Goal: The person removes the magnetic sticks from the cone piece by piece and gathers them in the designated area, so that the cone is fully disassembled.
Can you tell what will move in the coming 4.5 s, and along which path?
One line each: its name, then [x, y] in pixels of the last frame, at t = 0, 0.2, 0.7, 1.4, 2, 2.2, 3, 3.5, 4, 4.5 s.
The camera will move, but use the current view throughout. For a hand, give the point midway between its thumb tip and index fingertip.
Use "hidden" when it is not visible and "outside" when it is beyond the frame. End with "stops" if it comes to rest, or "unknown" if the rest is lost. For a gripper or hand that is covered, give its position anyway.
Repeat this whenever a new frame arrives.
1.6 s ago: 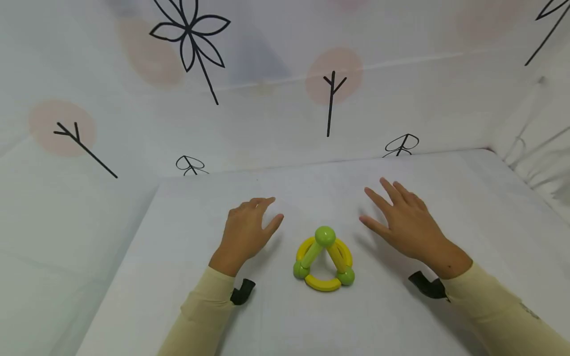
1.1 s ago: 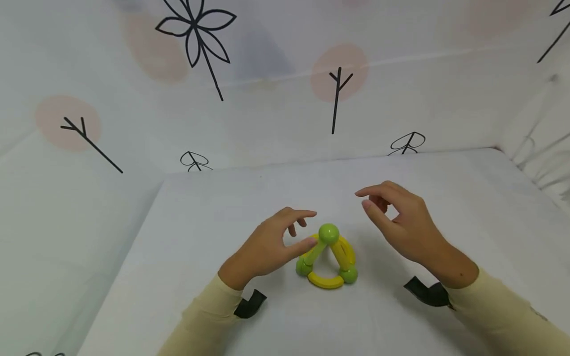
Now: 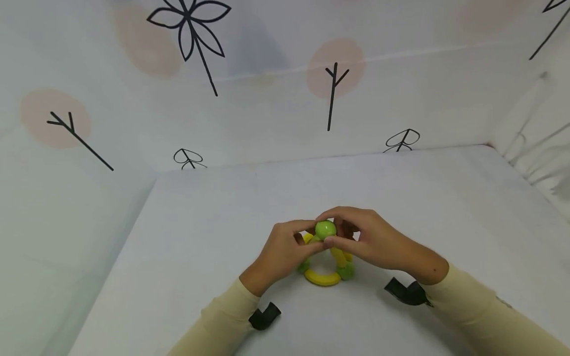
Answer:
green ball: [326, 231] [326, 231] [327, 230] [327, 229] [333, 223] [330, 228] [343, 209] [368, 204] stops
yellow straight stick: [338, 256] [338, 256] [338, 256] [338, 256] [338, 256] [338, 256] [338, 256] [338, 256] [338, 256] [336, 243]
right hand: [330, 236] [331, 235] [330, 235] [330, 232] [336, 226] [333, 231] [346, 210] [372, 204] [370, 201] [344, 258]

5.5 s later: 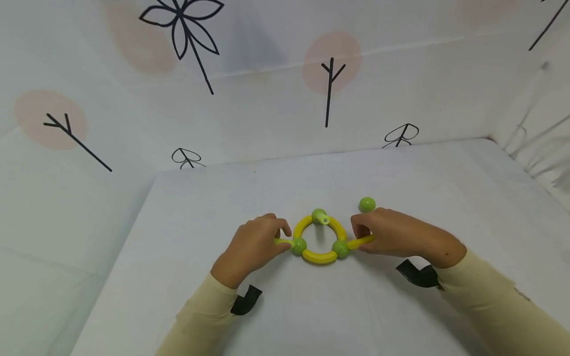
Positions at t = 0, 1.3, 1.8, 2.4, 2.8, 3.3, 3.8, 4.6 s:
light green straight stick: [323, 219] [323, 219] [321, 209] [320, 203] [321, 206] [335, 188] [377, 164] [387, 192]
yellow straight stick: [360, 242] [369, 250] stops
light green straight stick: [282, 241] [261, 256] stops
left hand: [298, 245] [305, 228] [320, 217] [326, 216] stops
right hand: [368, 247] [340, 227] [327, 221] [327, 212] [328, 214] [340, 194] [379, 156] [390, 187]

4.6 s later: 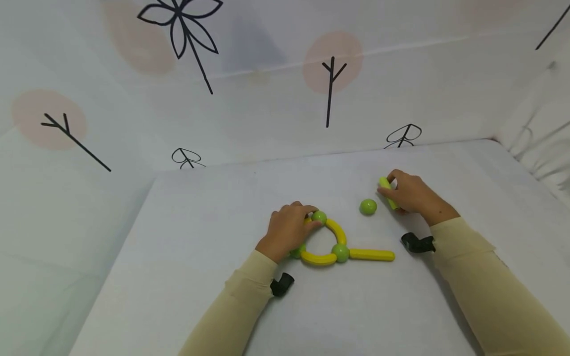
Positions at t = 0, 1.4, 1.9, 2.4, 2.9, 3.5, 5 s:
yellow straight stick: [371, 255] [371, 255] [371, 255] [370, 260] [358, 255] [356, 256] [397, 187]
left hand: [329, 219] [312, 221] [316, 245] [326, 252] [348, 255] stops
right hand: [392, 188] [340, 203] [337, 244] [348, 255] [362, 259] [361, 264] [399, 170]

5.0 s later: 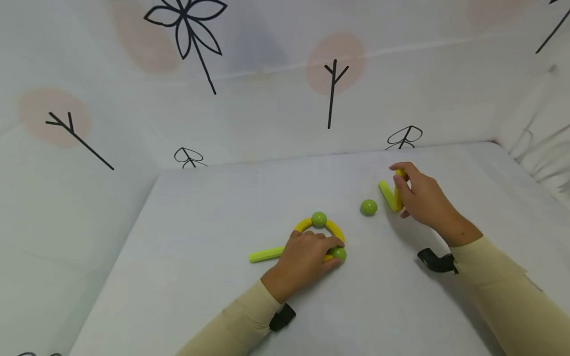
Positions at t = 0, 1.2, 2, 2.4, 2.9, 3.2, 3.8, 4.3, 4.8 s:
light green straight stick: [268, 254] [268, 254] [268, 254] [268, 254] hidden hidden hidden [263, 220] [281, 213]
yellow curved stick: [328, 258] [327, 257] [327, 258] [322, 259] [315, 260] [315, 260] [315, 259] [299, 262] [293, 263]
yellow curved stick: [303, 224] [303, 224] [303, 224] [303, 224] [303, 224] [303, 224] [303, 224] [311, 228] [318, 233]
yellow curved stick: [336, 229] [336, 229] [336, 229] [336, 229] [336, 229] [336, 229] [334, 229] [329, 263] [323, 276]
green ball: [296, 249] [296, 249] [296, 249] [296, 249] [296, 249] [295, 247] [295, 243] [295, 235] [299, 233]
green ball: [338, 254] [339, 253] [339, 254] [337, 254] [337, 254] [337, 254] [336, 255] [316, 273] [304, 276]
green ball: [319, 220] [319, 220] [319, 220] [319, 220] [319, 220] [319, 220] [320, 220] [333, 236] [334, 245]
left hand: [352, 255] [351, 255] [351, 256] [347, 251] [306, 226] [308, 240] [308, 245] [305, 236] [309, 235]
right hand: [400, 173] [411, 182] [409, 194] [405, 183] [364, 208] [347, 231] [345, 249] [334, 272] [330, 269]

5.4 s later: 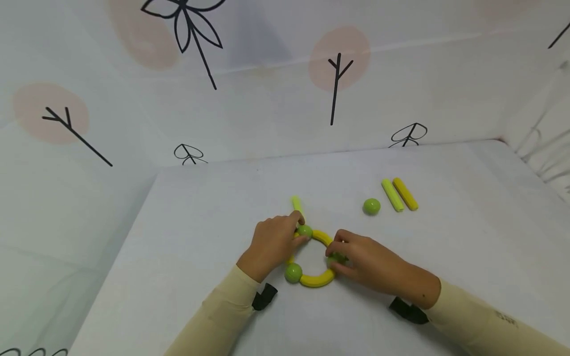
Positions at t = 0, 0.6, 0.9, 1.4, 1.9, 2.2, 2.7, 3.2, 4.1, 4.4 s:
light green straight stick: [298, 208] [311, 210] [312, 210] [317, 212] [320, 221] [325, 224] [330, 229] [332, 229] [344, 201] [372, 180]
yellow curved stick: [291, 259] [297, 234] stops
yellow curved stick: [323, 237] [322, 243] [329, 255] stops
yellow curved stick: [317, 281] [303, 282] stops
green ball: [293, 273] [283, 267] stops
green ball: [338, 257] [326, 272] [324, 280] stops
right hand: [338, 266] [331, 278] [337, 247] [332, 217] [332, 226] [334, 228] [338, 232] [339, 234] [349, 202] [374, 175]

